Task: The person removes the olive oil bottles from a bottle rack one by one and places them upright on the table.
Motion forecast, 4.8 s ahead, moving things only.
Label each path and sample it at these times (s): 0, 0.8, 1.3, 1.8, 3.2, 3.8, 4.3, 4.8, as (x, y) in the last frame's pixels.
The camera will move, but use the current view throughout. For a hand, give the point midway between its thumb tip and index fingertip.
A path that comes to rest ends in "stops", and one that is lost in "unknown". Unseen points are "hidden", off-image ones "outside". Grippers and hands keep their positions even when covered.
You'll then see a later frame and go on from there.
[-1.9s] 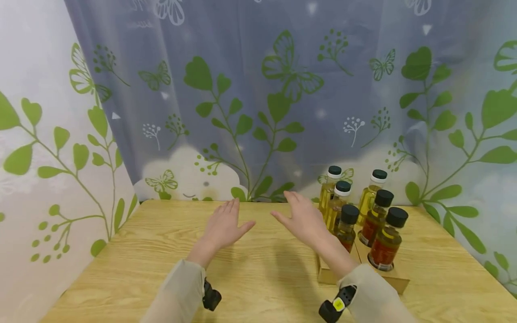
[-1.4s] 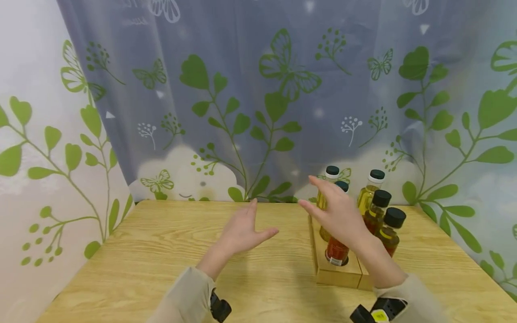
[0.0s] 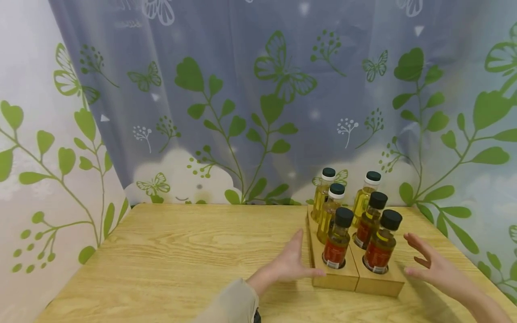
wooden bottle rack: (353, 258) (353, 258) (352, 258) (353, 257) (319, 258) (296, 258) (287, 259) (281, 260)
left hand: (311, 243) (320, 248) (319, 248) (318, 250) (288, 251) (266, 251) (258, 251) (251, 255)
right hand: (398, 241) (379, 255) (380, 257) (380, 255) (347, 253) (325, 251) (317, 251) (309, 254)

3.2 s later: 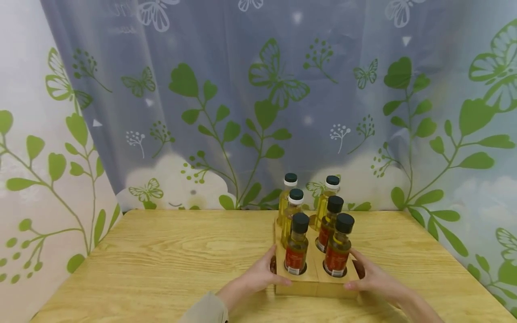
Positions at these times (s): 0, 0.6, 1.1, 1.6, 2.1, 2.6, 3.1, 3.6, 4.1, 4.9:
wooden bottle rack: (313, 262) (290, 262) (281, 263) (275, 265) (272, 267) (267, 273) (264, 276) (264, 274) (264, 274) hidden
olive oil bottle with black label: (326, 202) (326, 202) (326, 202) (326, 202) (326, 202) (326, 202) (326, 202) (326, 202) (326, 202) (282, 206)
left hand: (282, 256) (260, 256) (252, 256) (246, 260) (243, 262) (237, 268) (234, 271) stops
right hand: (341, 257) (319, 255) (311, 256) (304, 259) (302, 261) (298, 267) (295, 268) (308, 245) (305, 217) (288, 209)

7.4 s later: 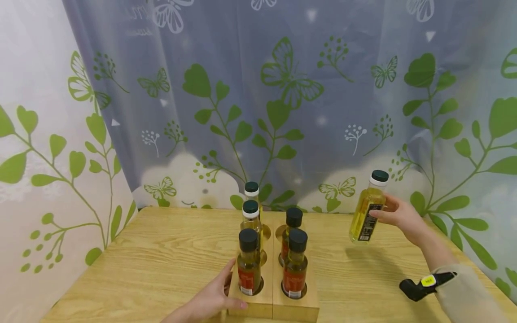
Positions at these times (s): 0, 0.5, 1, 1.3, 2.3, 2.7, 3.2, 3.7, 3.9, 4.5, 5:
olive oil bottle with black label: (368, 207) (381, 220) stops
right hand: (370, 199) (382, 211) (382, 215) (381, 215) (386, 231) (375, 242) (341, 236) (315, 232) (309, 231) (294, 234) (289, 235)

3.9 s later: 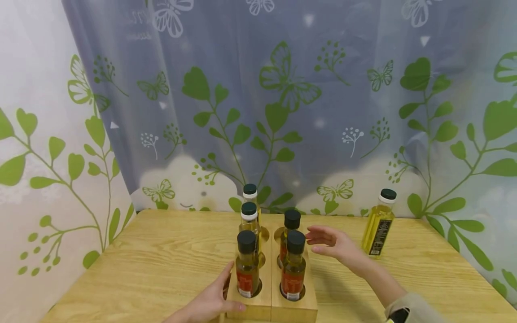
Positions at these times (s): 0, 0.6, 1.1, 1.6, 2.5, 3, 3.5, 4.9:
olive oil bottle with red label: (287, 240) (287, 239) (287, 239) (288, 239) (305, 221) (318, 225) (336, 228) (392, 249)
right hand: (307, 233) (293, 235) (288, 236) (290, 236) (300, 219) (316, 217) (334, 219) (387, 238)

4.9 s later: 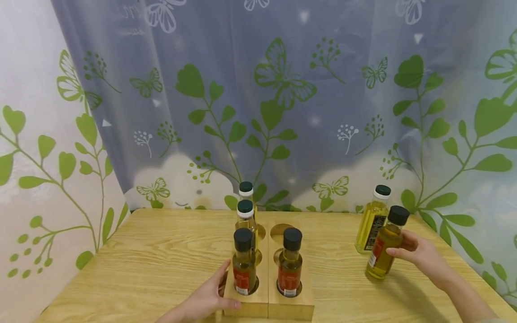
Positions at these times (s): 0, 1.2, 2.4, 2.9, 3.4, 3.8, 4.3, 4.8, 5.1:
right hand: (381, 234) (386, 239) (393, 257) (360, 255) (320, 247) (303, 250) (292, 254) (288, 259) (287, 260)

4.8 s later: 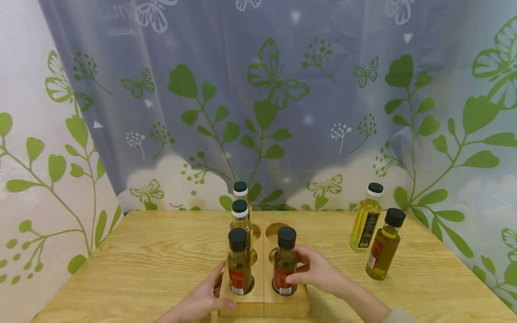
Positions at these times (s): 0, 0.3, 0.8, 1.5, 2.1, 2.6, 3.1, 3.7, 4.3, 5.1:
olive oil bottle with red label: (284, 263) (285, 263) (287, 260) (311, 242) (357, 246) (394, 263) (410, 273) stops
right hand: (283, 258) (282, 259) (285, 255) (308, 233) (354, 236) (388, 252) (407, 258) (406, 261) (405, 265) (409, 288)

